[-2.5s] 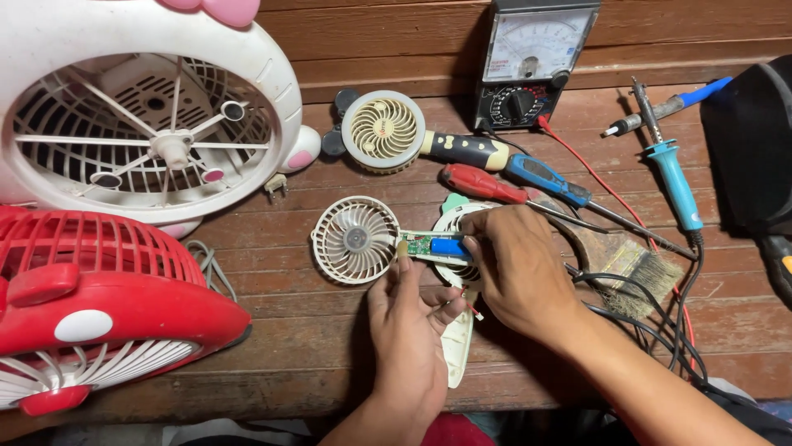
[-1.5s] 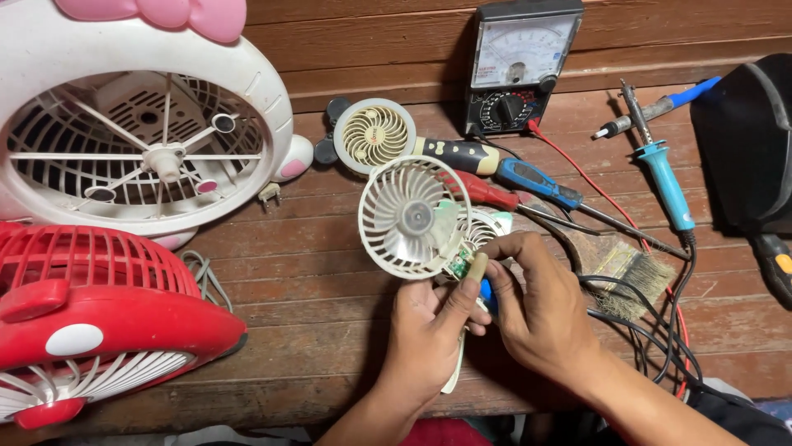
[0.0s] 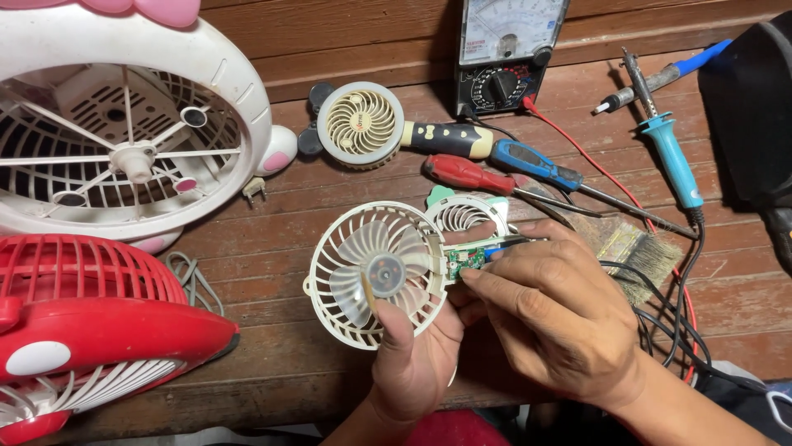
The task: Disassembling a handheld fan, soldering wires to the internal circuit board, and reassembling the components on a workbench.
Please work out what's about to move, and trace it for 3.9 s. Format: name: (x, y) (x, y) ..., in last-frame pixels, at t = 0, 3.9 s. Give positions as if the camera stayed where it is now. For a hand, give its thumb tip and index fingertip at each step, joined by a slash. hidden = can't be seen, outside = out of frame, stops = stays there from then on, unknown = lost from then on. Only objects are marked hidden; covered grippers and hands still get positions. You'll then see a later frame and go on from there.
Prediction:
white handheld fan body with blades, circuit board and blue battery: (406, 271) (419, 286)
left hand: (381, 312)/(470, 227) outside/(445, 417)
right hand: (481, 294)/(469, 277) (477, 273)/(476, 273)

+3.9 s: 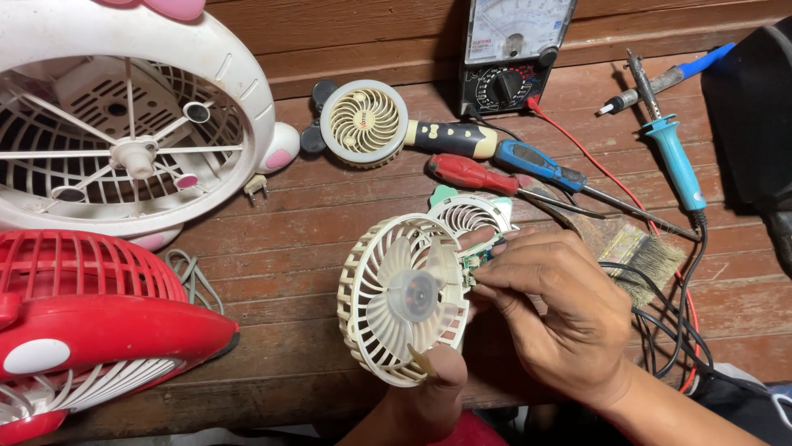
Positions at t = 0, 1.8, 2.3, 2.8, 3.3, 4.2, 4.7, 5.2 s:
white handheld fan body with blades, circuit board and blue battery: (421, 290) (423, 296) (434, 305) (442, 311) (453, 316) (453, 315) (452, 315) (447, 307)
left hand: outside/(445, 421) outside/(515, 407) unknown
right hand: (482, 279)/(482, 279) (484, 287)/(482, 280) (488, 285)/(481, 280) (482, 287)/(480, 281) (492, 292)/(482, 282) (489, 293)/(483, 280) stops

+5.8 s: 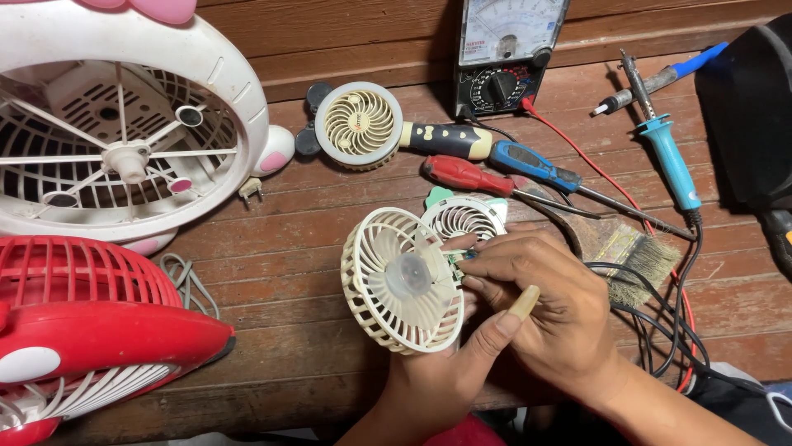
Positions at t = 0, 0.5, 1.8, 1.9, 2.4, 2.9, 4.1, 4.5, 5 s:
white handheld fan body with blades, circuit board and blue battery: (418, 276) (407, 267) (423, 248) (430, 251) (414, 242) (435, 257) (461, 307) (479, 322) (479, 322)
tiny white plastic switch cap: hidden hidden (497, 248) (496, 252) (454, 296) hidden hidden hidden hidden
left hand: (513, 317)/(466, 238) (505, 317)/(466, 235) (373, 266)/(461, 240) (370, 257)/(453, 242) (349, 251)/(449, 238) (401, 331)/(452, 356) (445, 409)/(451, 251) (482, 390)/(453, 261) (479, 395)/(453, 260)
right hand: (471, 284)/(464, 269) (476, 283)/(456, 263) (505, 252)/(507, 248) (503, 260)/(506, 250) (461, 299)/(463, 294) (466, 298)/(476, 296) (486, 301)/(495, 313) (480, 337)/(507, 318) (481, 337)/(510, 318)

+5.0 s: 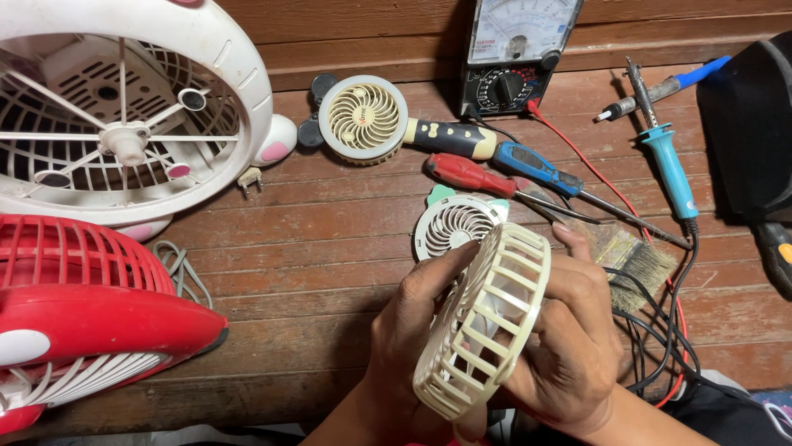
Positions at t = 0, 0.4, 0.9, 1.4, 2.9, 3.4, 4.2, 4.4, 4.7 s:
white handheld fan body with blades, circuit board and blue battery: (483, 320) (477, 316) (470, 310) (471, 310) (361, 217) (331, 211) (294, 198) (298, 198) (387, 224)
white fan casing half with green ears: (458, 232) (458, 232) (458, 232) (458, 232) (458, 232) (458, 232) (397, 194) (382, 215) (382, 215)
left hand: (485, 392)/(459, 256) (469, 426)/(453, 252) (458, 417)/(453, 245) (461, 412)/(454, 246) (294, 241)/(374, 197) (261, 218)/(336, 181) (214, 218)/(302, 166) (221, 219)/(297, 167) (333, 217)/(397, 196)
right hand: (483, 334)/(511, 317) (489, 315)/(502, 319) (489, 301)/(496, 310) (488, 304)/(495, 311) (542, 231)/(549, 232) (508, 269)/(523, 267) (410, 312)/(417, 309) (443, 296)/(450, 289) (511, 238)/(518, 239)

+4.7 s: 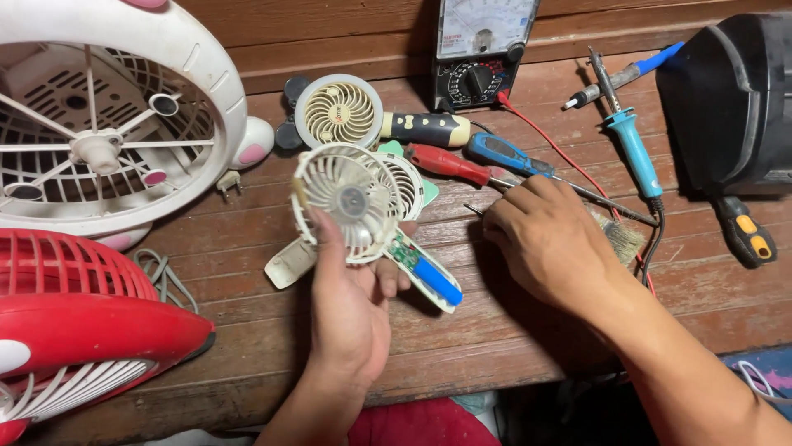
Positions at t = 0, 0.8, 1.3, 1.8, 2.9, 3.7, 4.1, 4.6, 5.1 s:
white handheld fan body with blades, circuit board and blue battery: (368, 223) (418, 241) (479, 206) (490, 203) (465, 199) (454, 202) stops
left hand: (313, 220)/(376, 195) (367, 219)/(415, 203) (453, 246)/(461, 255) (515, 286)/(516, 250) (498, 288)/(492, 258) (495, 292)/(486, 268) (502, 297)/(487, 272) (490, 292)/(486, 274) (491, 290)/(488, 261)
right hand: (491, 230)/(498, 231) (469, 247)/(462, 213) (517, 195)/(512, 199) (538, 185)/(523, 184) (490, 251)/(482, 198) (489, 239)/(473, 197) (494, 237)/(476, 197) (496, 244)/(482, 197) (493, 244)/(484, 197)

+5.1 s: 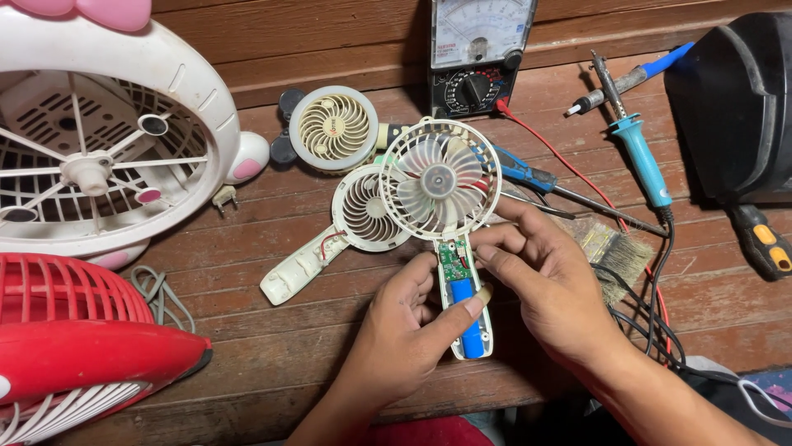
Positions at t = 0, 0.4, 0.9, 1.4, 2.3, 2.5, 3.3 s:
white handheld fan body with blades, circuit board and blue battery: (444, 208) (436, 209) (439, 215) (432, 211) (433, 213) (429, 213) (420, 211)
left hand: (481, 299)/(479, 268) (481, 298)/(495, 236) (481, 307)/(466, 257) (476, 301)/(458, 247) (482, 304)/(449, 263) (477, 305)/(447, 259) (474, 294)/(458, 261)
right hand: (483, 251)/(474, 203) (484, 251)/(471, 206) (480, 255)/(470, 211) (477, 258)/(471, 215) (475, 260)/(463, 231) (474, 260)/(462, 230) (472, 261)/(458, 227)

